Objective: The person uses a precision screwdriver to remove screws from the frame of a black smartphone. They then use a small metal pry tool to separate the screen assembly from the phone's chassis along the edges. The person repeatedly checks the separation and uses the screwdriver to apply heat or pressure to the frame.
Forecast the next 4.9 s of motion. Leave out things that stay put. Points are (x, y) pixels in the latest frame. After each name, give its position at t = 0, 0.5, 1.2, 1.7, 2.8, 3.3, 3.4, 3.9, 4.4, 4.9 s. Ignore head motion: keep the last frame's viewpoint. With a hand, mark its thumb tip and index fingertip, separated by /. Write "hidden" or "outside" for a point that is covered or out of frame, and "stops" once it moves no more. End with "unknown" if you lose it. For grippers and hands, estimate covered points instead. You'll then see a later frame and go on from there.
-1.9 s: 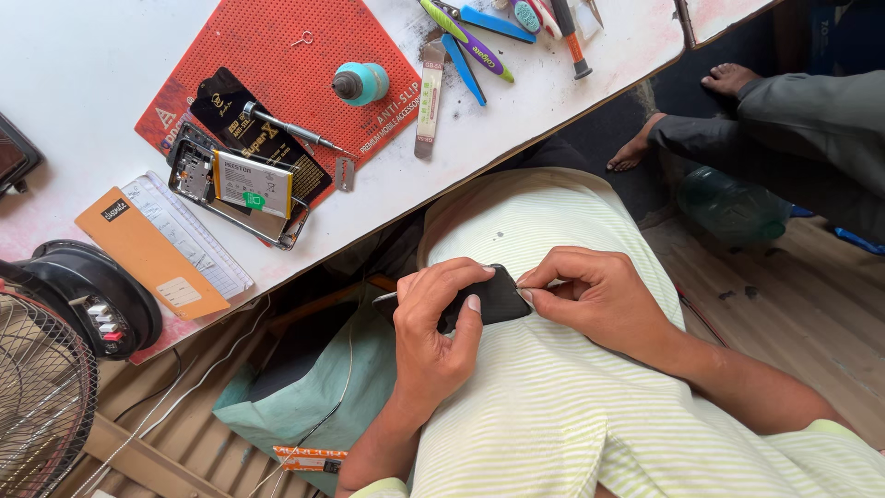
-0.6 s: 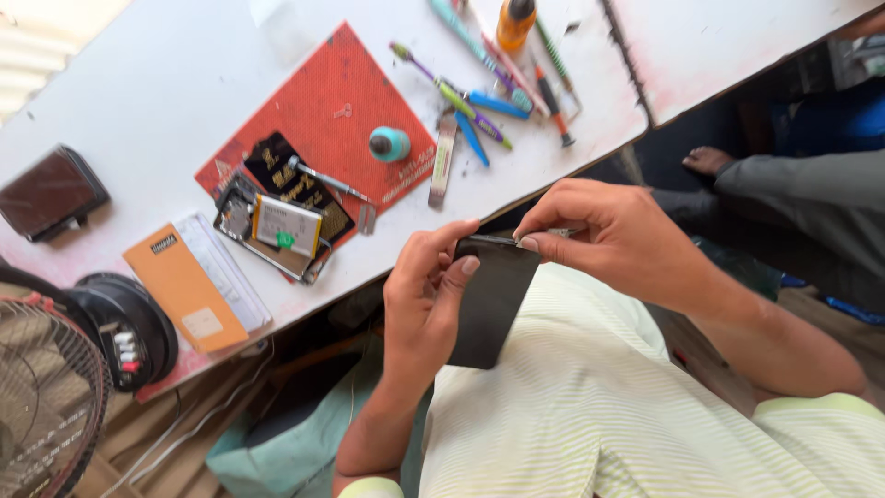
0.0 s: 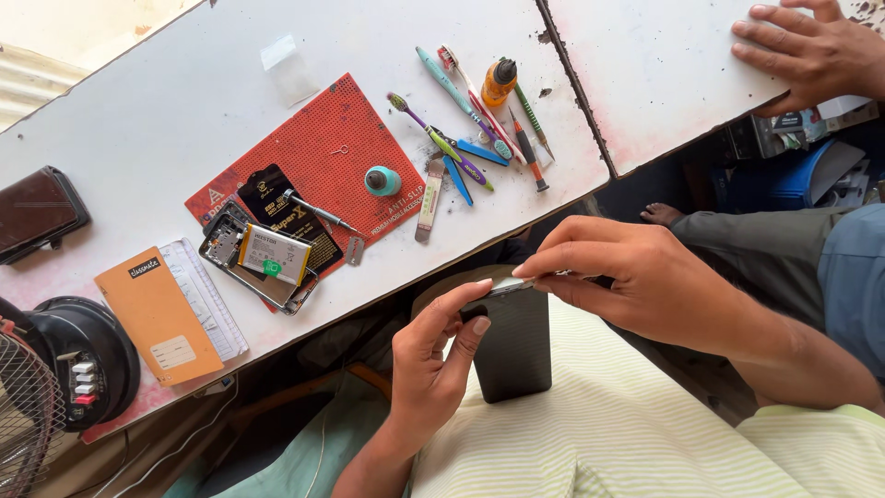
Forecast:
black smartphone screen: (510, 342) (511, 334) (513, 332) (516, 333) (521, 341) (528, 344) (528, 347) (496, 322) (483, 321) (494, 327)
metal razor blade: (512, 284) (516, 275) (518, 271) (520, 273) (522, 283) (530, 294) (531, 294) (454, 185) (451, 192) (447, 200)
teal squeeze bottle with needle tip: (382, 181) (382, 181) (382, 181) (382, 181) (382, 181) (382, 181) (382, 181) (382, 181) (386, 180) (610, 251)
left hand: (487, 324)/(485, 286) (489, 309)/(486, 270) (493, 306)/(487, 267) (493, 308)/(488, 267) (513, 317)/(505, 298) (519, 313)/(508, 294) (522, 310)/(510, 293) (467, 277)/(463, 266) (445, 278)/(438, 262) (470, 291)/(466, 266)
right hand: (544, 292)/(523, 272) (542, 284)/(528, 263) (544, 277)/(532, 258) (548, 278)/(536, 260) (560, 290)/(544, 272) (555, 308)/(545, 288) (559, 301)/(549, 282) (451, 189)/(447, 170) (374, 190)/(359, 140) (590, 266)/(614, 221)

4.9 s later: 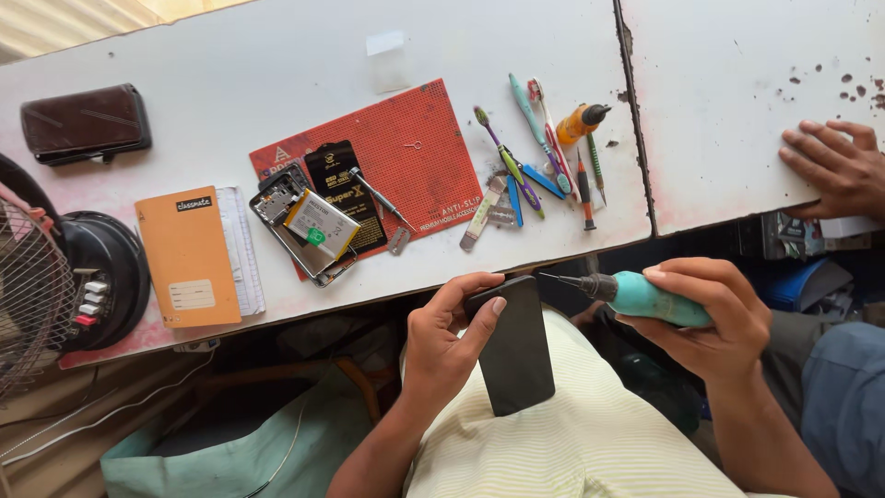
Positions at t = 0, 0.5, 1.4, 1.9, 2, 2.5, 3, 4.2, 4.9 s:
black smartphone screen: (514, 346) (520, 348) (511, 346) (505, 344) (504, 344) (479, 336) (485, 341) (501, 345) (493, 350)
teal squeeze bottle with needle tip: (650, 297) (648, 305) (652, 306) (645, 307) (651, 286) (447, 161) stops
left hand: (500, 306)/(499, 282) (513, 308)/(513, 279) (499, 304)/(500, 279) (486, 296)/(491, 274) (481, 290)/(488, 272) (444, 285)/(452, 263) (457, 292)/(464, 269) (491, 300)/(498, 273) (470, 303)/(477, 283)
right hand: (618, 310)/(654, 273) (628, 323)/(651, 286) (625, 324)/(655, 288) (618, 327)/(648, 288) (623, 309)/(652, 266) (431, 173)/(435, 132) (527, 320)/(503, 277) (553, 343)/(518, 285) (512, 224)/(503, 205)

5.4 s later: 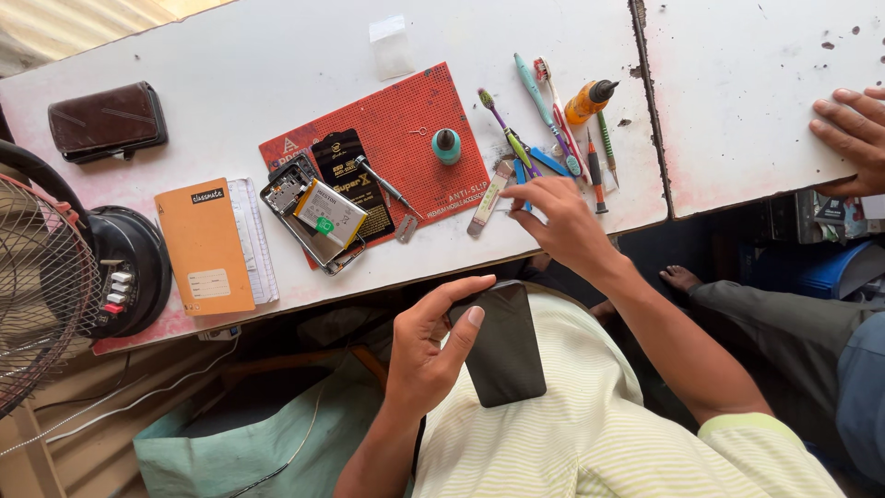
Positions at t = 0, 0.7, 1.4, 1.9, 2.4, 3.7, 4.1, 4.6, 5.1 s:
black smartphone screen: (502, 344) (528, 347) (531, 347) (528, 351) (524, 353) (505, 356) stops
metal razor blade: (522, 230) (549, 288) (559, 291) (564, 294) (559, 295) (537, 295) (530, 294) (529, 302) (535, 306)
left hand: (481, 311)/(489, 279) (511, 303)/(533, 276) (516, 300)/(541, 282) (515, 299)/(540, 287) (507, 301)/(534, 292) (477, 302)/(502, 291) (493, 306)/(505, 287) (491, 309)/(504, 294) (498, 311)/(510, 298)
right hand: (509, 214)/(500, 193) (579, 306)/(568, 287) (582, 307)/(568, 292) (584, 314)/(569, 299) (585, 309)/(572, 297) (556, 310)/(553, 295) (538, 313)/(534, 295) (531, 321)/(534, 300) (533, 323)/(537, 306)

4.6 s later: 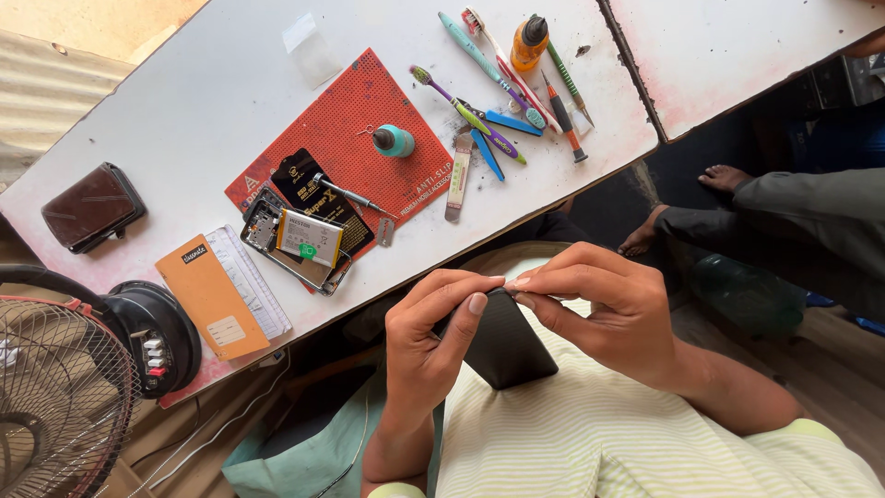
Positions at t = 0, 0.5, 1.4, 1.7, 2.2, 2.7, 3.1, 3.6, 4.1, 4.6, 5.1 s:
metal razor blade: (510, 288) (518, 292) (522, 292) (517, 288) (512, 280) (508, 285) (507, 289) (510, 289) (518, 284) (528, 276) (525, 284)
left hand: (482, 297)/(492, 278) (488, 298)/(499, 281) (487, 291)/(500, 273) (483, 295)/(496, 273) (486, 290)/(491, 266) (478, 288)/(489, 268) (473, 293)/(486, 278) (481, 298)/(493, 279) (493, 294)/(506, 275) (499, 288)/(511, 271) (493, 292)/(504, 273)
right hand: (527, 298)/(522, 279) (529, 301)/(525, 285) (536, 297)/(535, 281) (532, 300)/(533, 284) (521, 292)/(522, 282) (520, 297)/(520, 281) (521, 300)/(521, 286) (523, 299)/(525, 286) (531, 294)/(525, 277) (542, 287)/(531, 268) (537, 294)/(532, 276)

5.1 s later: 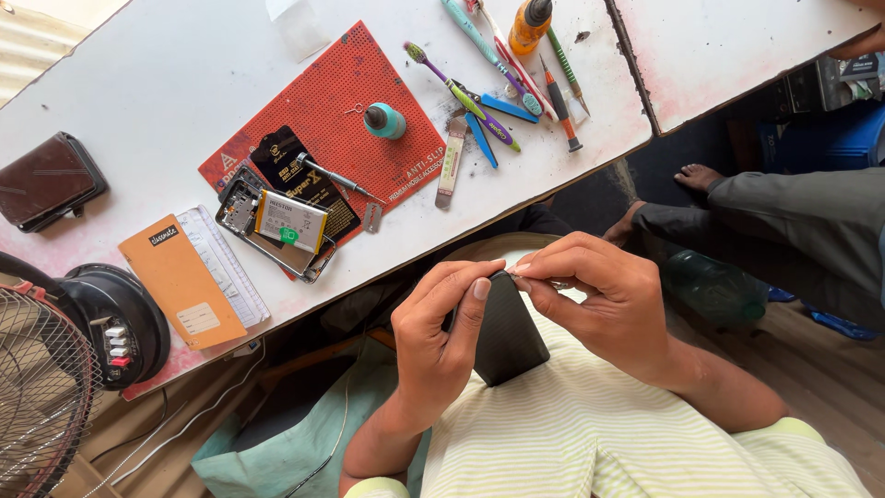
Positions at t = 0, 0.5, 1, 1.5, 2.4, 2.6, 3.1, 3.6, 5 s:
black smartphone screen: (505, 331) (501, 330) (469, 318) (469, 301) (478, 292) (478, 294) (479, 299) (478, 305) (481, 324)
metal razor blade: (516, 274) (513, 277) (457, 253) (452, 234) (475, 222) (475, 223) (470, 229) (473, 239) (486, 275)
teal squeeze bottle with needle tip: (384, 120) (384, 120) (384, 120) (548, 232) (554, 264) (562, 264) (436, 115) (411, 120) (411, 120)
left hand: (485, 281)/(495, 262) (481, 278)/(491, 261) (413, 269)/(418, 245) (415, 259)/(413, 234) (437, 243)/(432, 215) (438, 245)/(433, 214) (430, 251)/(430, 224) (435, 259)/(432, 230) (441, 281)/(439, 253)
right hand: (528, 284)/(524, 265) (522, 284)/(520, 269) (418, 140)/(415, 74) (547, 237)/(572, 187) (553, 282)/(575, 246) (560, 278)/(585, 242) (430, 132)/(437, 74) (486, 223)/(475, 193) (487, 278)/(478, 263)

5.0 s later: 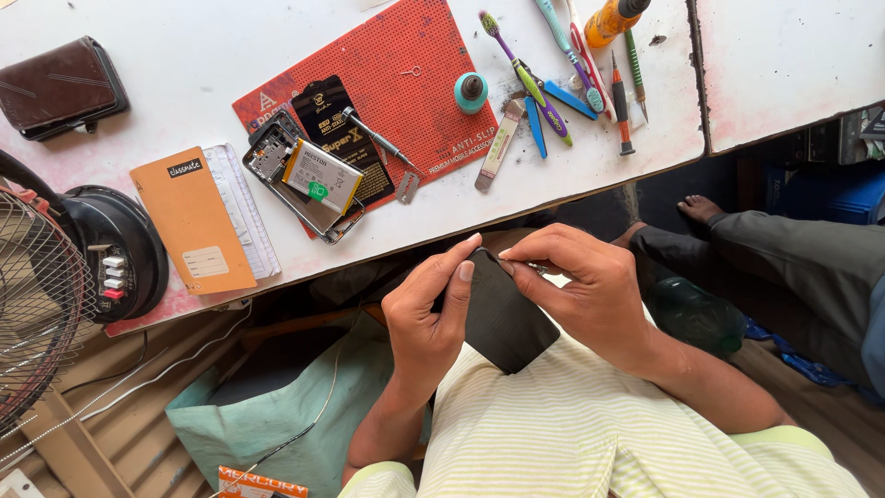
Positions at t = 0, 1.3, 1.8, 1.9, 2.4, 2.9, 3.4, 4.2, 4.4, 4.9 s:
black smartphone screen: (503, 313) (486, 298) (488, 287) stops
metal razor blade: (514, 264) (497, 247) (501, 234) (504, 233) (505, 234) (504, 236) stops
teal squeeze bottle with needle tip: (470, 93) (470, 93) (615, 266) (605, 278) (582, 279) (588, 288) (590, 297) (597, 302) (601, 306) (607, 316)
left hand: (469, 263)/(473, 234) (434, 248)/(434, 222) (439, 239)/(437, 211) (442, 237)/(440, 209) (443, 235)/(441, 207) (442, 235)/(439, 207) (443, 239)/(440, 211) (440, 237)/(437, 209) stops
right hand: (514, 267)/(510, 251) (468, 106)/(487, 36) (598, 280)/(630, 238) (591, 288)/(620, 251) (571, 290)/(592, 258) (576, 300)/(599, 267) (578, 312)/(600, 276) (580, 317)/(606, 283) (582, 320)/(609, 287) (590, 335)/(616, 299)

